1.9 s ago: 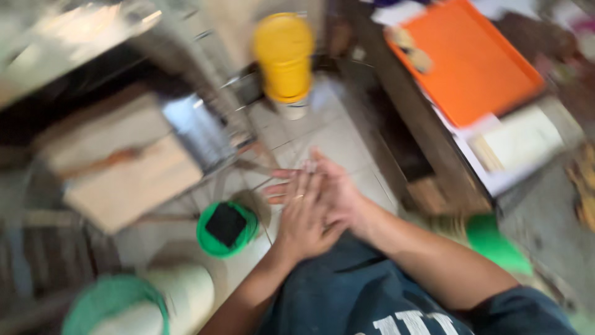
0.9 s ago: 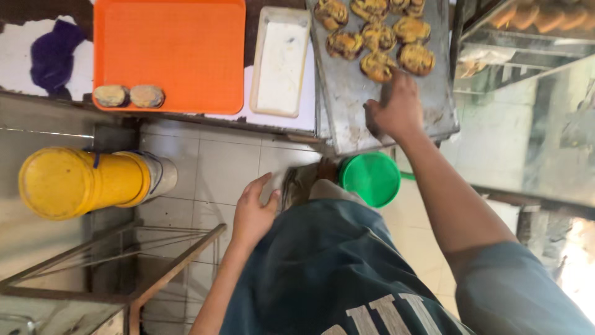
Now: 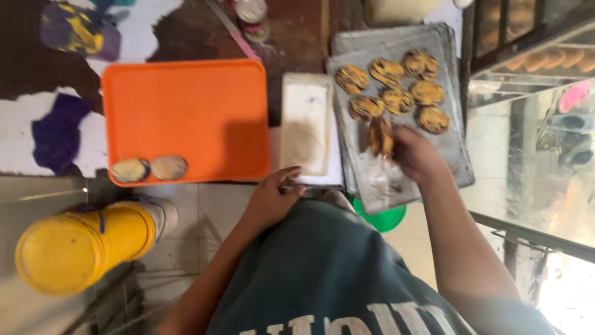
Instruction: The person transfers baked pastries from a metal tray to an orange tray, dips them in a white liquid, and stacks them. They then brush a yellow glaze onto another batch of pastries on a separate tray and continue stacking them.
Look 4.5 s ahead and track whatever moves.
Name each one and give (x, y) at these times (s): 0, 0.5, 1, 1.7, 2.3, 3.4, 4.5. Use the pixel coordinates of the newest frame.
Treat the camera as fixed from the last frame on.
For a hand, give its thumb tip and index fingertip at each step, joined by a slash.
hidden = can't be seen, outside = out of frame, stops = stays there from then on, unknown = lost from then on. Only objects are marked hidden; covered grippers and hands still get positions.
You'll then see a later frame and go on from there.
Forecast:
swirled pastry: (379, 137) (279, 132) (273, 145) (295, 136) (298, 94) (325, 111) (191, 153)
swirled pastry: (366, 107) (366, 107) (365, 114) (391, 125) (303, 134) (327, 137) (249, 149)
left hand: (304, 188)/(300, 167) (286, 144)/(290, 140) (270, 164)/(263, 154) (279, 143)/(283, 137) (303, 104)/(293, 98) (318, 111)/(312, 109) (189, 147)/(186, 141)
right hand: (385, 125)/(377, 125) (307, 142)/(316, 133) (361, 132)/(379, 102) (388, 111)/(371, 113) (306, 151)/(313, 133) (331, 143)/(337, 147) (272, 144)/(270, 139)

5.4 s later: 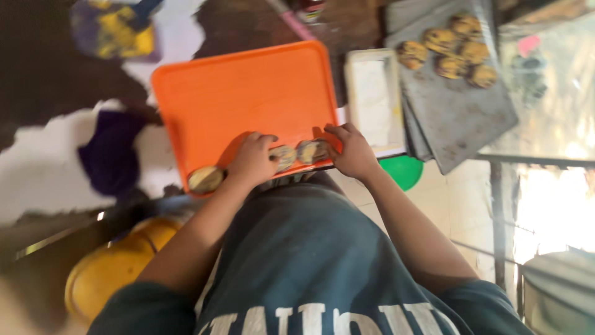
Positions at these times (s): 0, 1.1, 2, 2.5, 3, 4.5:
swirled pastry: (313, 151) hidden (327, 145) stops
swirled pastry: (412, 54) (410, 59) (378, 77) (385, 95) (386, 81) (196, 157)
swirled pastry: (482, 75) (470, 84) (419, 121) (378, 125) (375, 116) (218, 128)
left hand: (278, 156)/(275, 140) (421, 60)/(428, 37) (393, 71)/(388, 57) (391, 100)/(390, 101) (390, 80)/(389, 78) (194, 169)/(167, 150)
right hand: (332, 147)/(328, 133) (493, 84)/(513, 63) (452, 120)/(442, 101) (385, 132)/(380, 119) (386, 123)/(389, 115) (221, 123)/(220, 118)

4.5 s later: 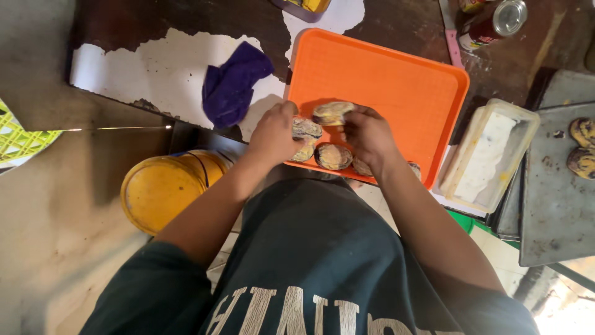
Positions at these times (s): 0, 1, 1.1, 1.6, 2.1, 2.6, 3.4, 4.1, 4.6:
swirled pastry: (333, 113) (316, 118) (324, 121) (311, 104) stops
swirled pastry: (584, 131) (584, 131) (584, 131) (584, 131) (588, 149) (574, 168) (586, 149) (511, 127) (501, 112)
swirled pastry: (584, 162) (584, 162) (584, 162) (592, 167) (571, 173) (572, 200) (577, 198) (486, 162) (483, 158)
metal baking tray: (562, 181) (562, 181) (562, 181) (562, 181) (567, 194) (561, 209) (570, 207) (586, 202) (586, 202)
left hand: (303, 139)/(292, 112) (334, 134)/(317, 103) (368, 126)/(356, 94) (585, 164)/outside outside (578, 174)/outside outside (515, 138)/(520, 129) (491, 133)/(492, 133)
right hand: (347, 112)/(347, 107) (416, 130)/(418, 114) (483, 140)/(483, 131) outside (583, 174)/outside (583, 203)/outside (580, 211)/outside (495, 181)/(499, 161) (480, 168)/(486, 158)

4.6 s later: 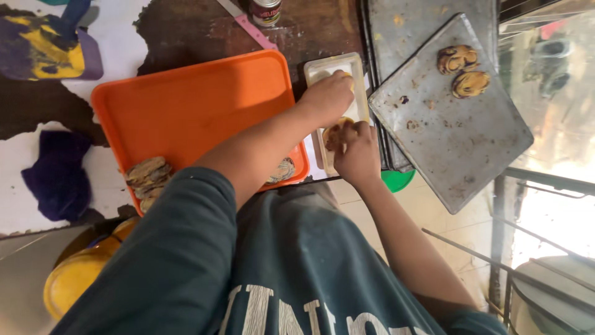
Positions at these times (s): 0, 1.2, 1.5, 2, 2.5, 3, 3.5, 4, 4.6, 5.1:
swirled pastry: (342, 78) (196, 131) (144, 159) (135, 153) (157, 155) (150, 149) stops
swirled pastry: (338, 133) (322, 113) (255, 128) (195, 177) (198, 172) stops
swirled pastry: (457, 59) (457, 59) (457, 59) (457, 59) (457, 59) (457, 59) (457, 59) (470, 61) (484, 78) (354, 82)
swirled pastry: (470, 84) (470, 84) (470, 84) (470, 84) (470, 84) (470, 84) (470, 84) (477, 91) (471, 112) (402, 145)
metal baking tray: (452, 114) (452, 114) (452, 114) (452, 114) (452, 114) (452, 114) (452, 114) (452, 114) (471, 111) (476, 102)
left hand: (339, 104)/(342, 102) (178, 141)/(186, 139) (121, 165)/(127, 166) (111, 160)/(100, 151) (154, 169)/(146, 147) (160, 146)/(138, 117) (367, 115)/(366, 84) (453, 85)/(474, 49) (483, 73)/(506, 50) (363, 95)/(353, 76)
right hand: (339, 145)/(337, 133) (336, 108)/(337, 107) (280, 115)/(280, 116) (217, 163)/(224, 157) (230, 161)/(232, 154) (364, 206)/(364, 198) (482, 140)/(495, 121) (479, 99)/(503, 75) (477, 118)/(495, 96) (424, 154)/(413, 136)

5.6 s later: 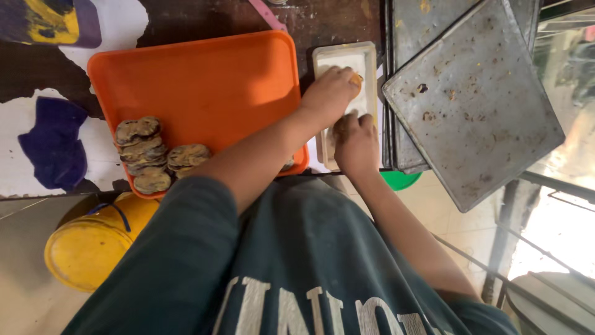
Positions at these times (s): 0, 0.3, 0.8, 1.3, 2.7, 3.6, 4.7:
swirled pastry: (353, 81) (355, 95) (335, 89) (310, 100) (141, 112) (104, 116) hidden
swirled pastry: (348, 124) (354, 123) (377, 104) (353, 93) (136, 88) (94, 98) hidden
purple cloth: (54, 142) (54, 142) (54, 142) (54, 142) (54, 142) (136, 136) (467, 162)
left hand: (348, 95)/(349, 93) (343, 103)/(346, 103) (336, 89)/(337, 96) (297, 113)/(297, 111) (135, 131)/(111, 121) (105, 159)/(104, 142) (380, 174)/(390, 159)
right hand: (344, 139)/(348, 121) (335, 142)/(345, 127) (372, 115)/(383, 113) (358, 100)/(366, 97) (165, 80)/(165, 78) (125, 179)/(139, 142) (490, 145)/(478, 144)

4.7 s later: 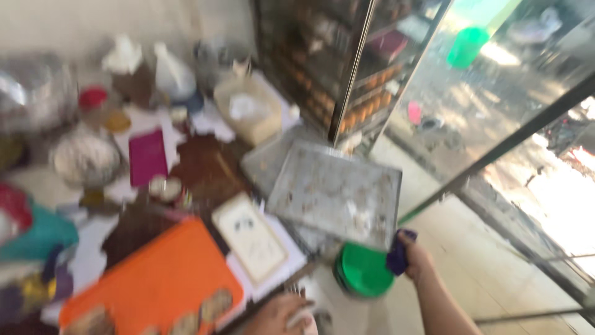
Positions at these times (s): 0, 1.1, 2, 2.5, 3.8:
purple cloth: (400, 252) (526, 290) outside (538, 121) (518, 128)
left hand: (307, 321)/(310, 303) (542, 268)/(534, 268) outside (508, 116)/(484, 110) (528, 124)/(511, 119)
right hand: (399, 230)/(395, 235) (562, 279)/(549, 279) (554, 213)/(536, 203) (562, 139)/(539, 136) (536, 120)/(519, 127)

